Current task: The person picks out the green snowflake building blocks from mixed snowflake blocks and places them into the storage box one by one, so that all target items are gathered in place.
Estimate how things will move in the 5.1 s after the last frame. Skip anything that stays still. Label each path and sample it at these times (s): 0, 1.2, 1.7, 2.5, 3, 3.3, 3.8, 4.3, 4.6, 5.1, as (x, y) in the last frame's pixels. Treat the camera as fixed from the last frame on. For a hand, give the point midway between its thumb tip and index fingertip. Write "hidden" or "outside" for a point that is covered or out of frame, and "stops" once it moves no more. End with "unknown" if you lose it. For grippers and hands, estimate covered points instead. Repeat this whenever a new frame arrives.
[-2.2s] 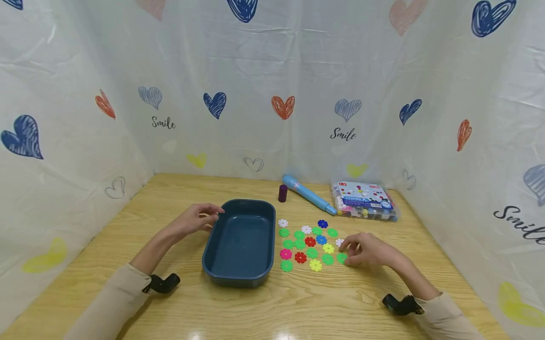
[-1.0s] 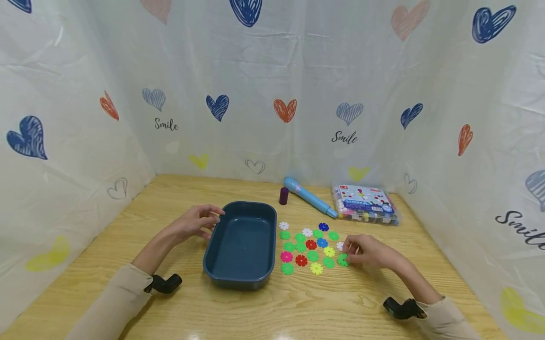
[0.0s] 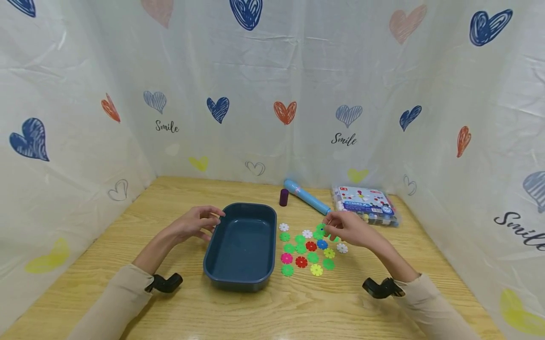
green snowflake block: (322, 230) (282, 220) (265, 215) (246, 213) (237, 219) (236, 222) stops
right hand: (323, 231) (280, 219) (262, 214) (242, 211) (235, 216) (233, 219) (235, 221) (238, 206) (252, 202) (290, 212)

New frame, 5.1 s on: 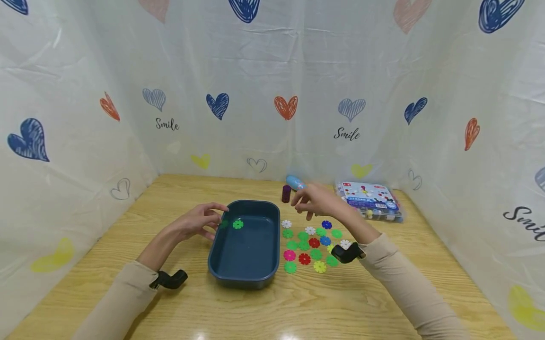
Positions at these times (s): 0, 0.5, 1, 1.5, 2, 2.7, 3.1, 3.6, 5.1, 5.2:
green snowflake block: (332, 262) (332, 262) (332, 262) (332, 262) (334, 263) (334, 261) (334, 257) (329, 247) (289, 216) (284, 216)
right hand: (292, 209) (323, 236) (329, 256) (330, 263) (334, 266) (335, 262) (334, 256) (330, 248) (284, 214) (281, 213)

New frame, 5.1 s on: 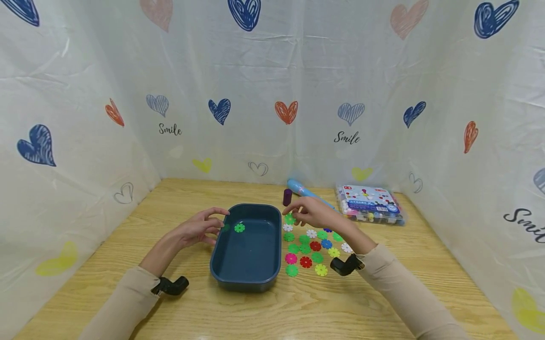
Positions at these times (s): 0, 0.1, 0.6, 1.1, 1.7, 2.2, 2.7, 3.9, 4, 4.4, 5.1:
green snowflake block: (290, 219) (285, 218) (266, 216) (251, 219) (242, 227) (239, 234) stops
right hand: (285, 217) (282, 216) (261, 213) (246, 216) (238, 225) (235, 232) (237, 227) (297, 232) (302, 235) (316, 251) (316, 262)

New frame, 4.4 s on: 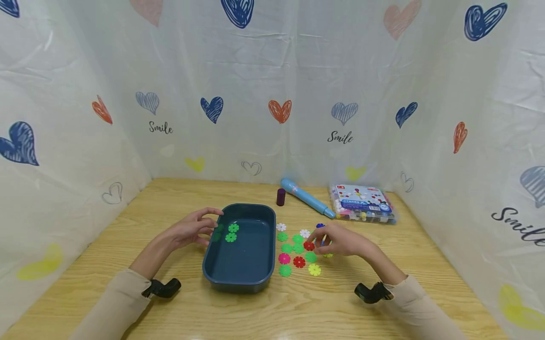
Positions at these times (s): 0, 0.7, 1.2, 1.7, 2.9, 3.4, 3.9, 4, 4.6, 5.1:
green snowflake block: (311, 257) (311, 257) (311, 257) (314, 258) (314, 249) (306, 231) (292, 223) (288, 221) (262, 220) (249, 225)
right hand: (310, 251) (310, 262) (311, 260) (315, 261) (312, 249) (304, 231) (290, 224) (286, 222) (257, 219) (243, 223)

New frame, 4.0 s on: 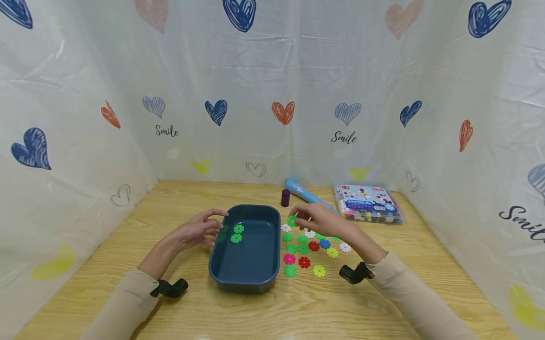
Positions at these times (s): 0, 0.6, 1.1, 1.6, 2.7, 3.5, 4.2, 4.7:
green snowflake block: (292, 221) (266, 220) (253, 226) (242, 235) (236, 244) (234, 249) stops
right hand: (290, 222) (261, 219) (248, 224) (237, 233) (231, 242) (234, 231) (296, 224) (321, 231)

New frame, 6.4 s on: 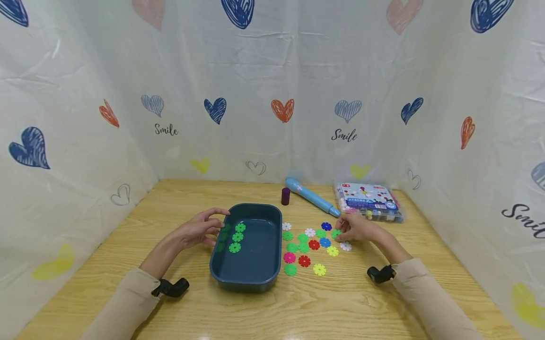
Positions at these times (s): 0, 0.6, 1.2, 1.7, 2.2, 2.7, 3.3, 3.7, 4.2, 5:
green snowflake block: (336, 234) (334, 230) (326, 215) (306, 210) (284, 209) (264, 212) (246, 227) (235, 245) (234, 251) (232, 259)
right hand: (337, 237) (333, 230) (323, 216) (304, 209) (280, 208) (258, 209) (240, 225) (230, 239) (229, 248) (239, 233)

